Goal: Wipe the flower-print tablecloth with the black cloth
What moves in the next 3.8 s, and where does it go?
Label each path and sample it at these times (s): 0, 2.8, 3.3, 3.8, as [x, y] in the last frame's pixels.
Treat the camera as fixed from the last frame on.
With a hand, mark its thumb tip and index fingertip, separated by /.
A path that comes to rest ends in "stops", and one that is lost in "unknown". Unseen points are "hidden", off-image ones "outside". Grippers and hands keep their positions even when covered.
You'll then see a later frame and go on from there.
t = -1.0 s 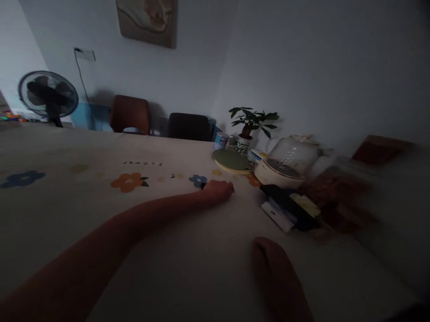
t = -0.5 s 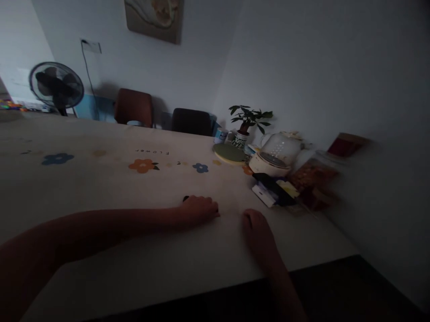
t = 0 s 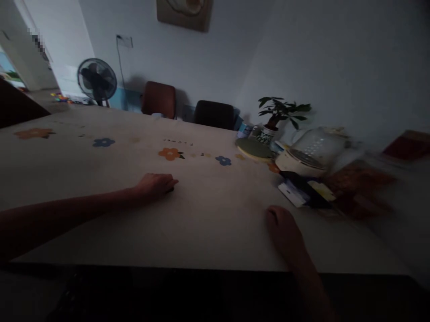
black cloth: [172, 188] [41, 178] [61, 185] [82, 191]
left hand: [173, 181]/[165, 188] [45, 176]/[43, 177] unknown

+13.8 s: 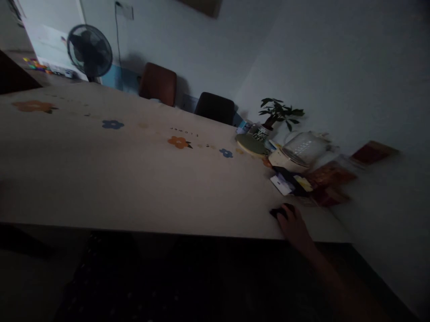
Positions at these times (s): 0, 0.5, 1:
black cloth: hidden [217, 178] [132, 159]

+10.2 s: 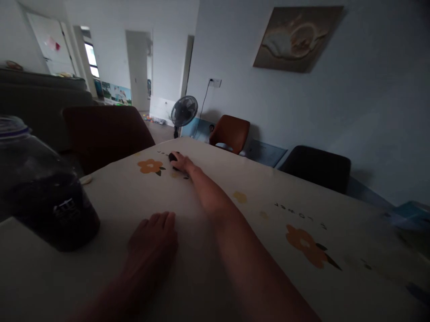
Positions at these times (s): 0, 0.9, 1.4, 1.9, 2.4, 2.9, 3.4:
black cloth: [173, 159] [204, 203] [206, 175] [156, 161] [152, 231] outside outside
left hand: [167, 229]/[172, 220] [150, 204]/[145, 191] [162, 218]/[163, 204] [162, 215]/[164, 199] [133, 194]/[129, 182] [141, 202]/[141, 190] [139, 207]/[141, 193]
right hand: [172, 163]/[170, 154] [215, 187]/[209, 183] [211, 175]/[208, 171] [152, 165]/[152, 162] [148, 247]/[143, 230] outside outside

